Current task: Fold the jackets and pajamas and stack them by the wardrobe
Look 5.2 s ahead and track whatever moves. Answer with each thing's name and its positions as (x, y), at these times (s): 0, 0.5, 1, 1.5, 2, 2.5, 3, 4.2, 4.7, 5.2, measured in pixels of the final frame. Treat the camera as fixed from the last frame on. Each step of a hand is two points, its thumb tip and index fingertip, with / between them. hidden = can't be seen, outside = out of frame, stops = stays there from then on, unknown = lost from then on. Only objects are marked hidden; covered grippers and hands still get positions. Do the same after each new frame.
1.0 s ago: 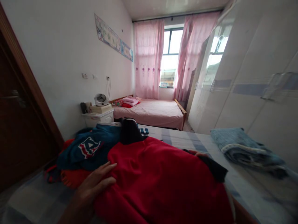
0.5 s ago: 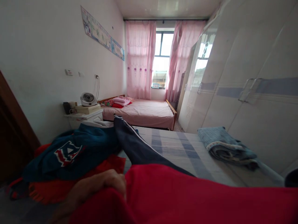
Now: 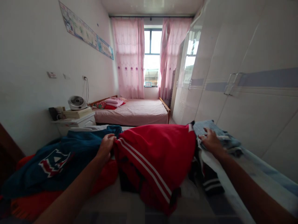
red track jacket with navy sleeves: (156, 156) (153, 160) (157, 161) (162, 156) (156, 175) (164, 176) (165, 172) (165, 152) (159, 159) (154, 164)
left hand: (119, 134)/(119, 134) (147, 173)/(151, 149) (160, 161)/(158, 149) (128, 138)/(131, 135) (125, 156)/(127, 149) (153, 178)/(156, 163) (166, 199)/(172, 196) (153, 118)/(154, 111) unknown
right hand: (197, 138)/(198, 133) (190, 168)/(190, 161) (197, 158)/(193, 154) (222, 146)/(222, 143) (215, 143)/(208, 142) (219, 173)/(209, 167) (156, 157)/(145, 147) (183, 183)/(184, 169) unknown

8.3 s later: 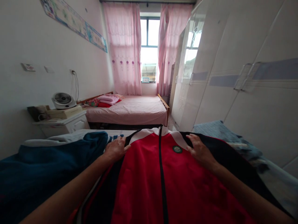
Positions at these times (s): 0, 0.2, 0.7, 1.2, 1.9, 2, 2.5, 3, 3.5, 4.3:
red track jacket with navy sleeves: (163, 177) (161, 180) (164, 197) (166, 213) (169, 205) (169, 204) (167, 221) (166, 221) (160, 180) (160, 175)
left hand: (130, 144)/(126, 141) (115, 177)/(112, 173) (74, 149)/(82, 136) outside outside/(118, 217) outside/(121, 215) outside outside (141, 194)/(143, 174) (93, 160)/(96, 155)
right hand: (189, 146)/(187, 137) (187, 177)/(183, 164) (190, 186)/(184, 174) outside outside outside outside outside (169, 181)/(167, 167) (172, 181)/(168, 169)

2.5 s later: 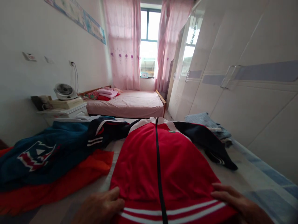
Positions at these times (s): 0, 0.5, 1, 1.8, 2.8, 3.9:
red track jacket with navy sleeves: (159, 163) (159, 163) (156, 149) (156, 145) (159, 146) (158, 143)
left hand: (111, 206)/(120, 209) (124, 168)/(128, 166) (142, 157)/(144, 146) (109, 132)/(110, 131) (145, 127)/(144, 129) (147, 120)/(146, 117)
right hand: (232, 205)/(213, 192) (217, 189)/(206, 166) (162, 150)/(161, 143) (164, 150)/(162, 144) (167, 145)/(163, 146) (163, 152)/(162, 156)

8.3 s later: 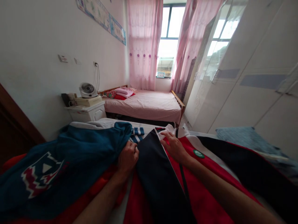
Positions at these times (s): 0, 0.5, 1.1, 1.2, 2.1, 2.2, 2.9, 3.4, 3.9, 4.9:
red track jacket with navy sleeves: (179, 177) (189, 187) (187, 181) (190, 183) (194, 196) (195, 200) (193, 192) (191, 177) (193, 176) (192, 170)
left hand: (136, 148)/(138, 147) (165, 170)/(166, 161) (172, 195)/(179, 180) (173, 195)/(180, 180) (159, 171)/(161, 172) (162, 181)/(168, 188) (195, 174)/(193, 164) (196, 156)/(191, 150) (194, 134)/(190, 133) unknown
right hand: (162, 141)/(160, 135) (242, 192)/(231, 178) outside outside/(297, 164) outside/(252, 203) (267, 222)/(250, 202) (225, 196)/(222, 204) (222, 196)/(209, 180) (243, 188)/(227, 170) (250, 185)/(237, 171)

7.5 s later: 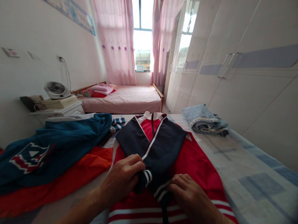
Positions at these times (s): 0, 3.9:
right hand: (175, 192)/(167, 190) (198, 173)/(192, 165)

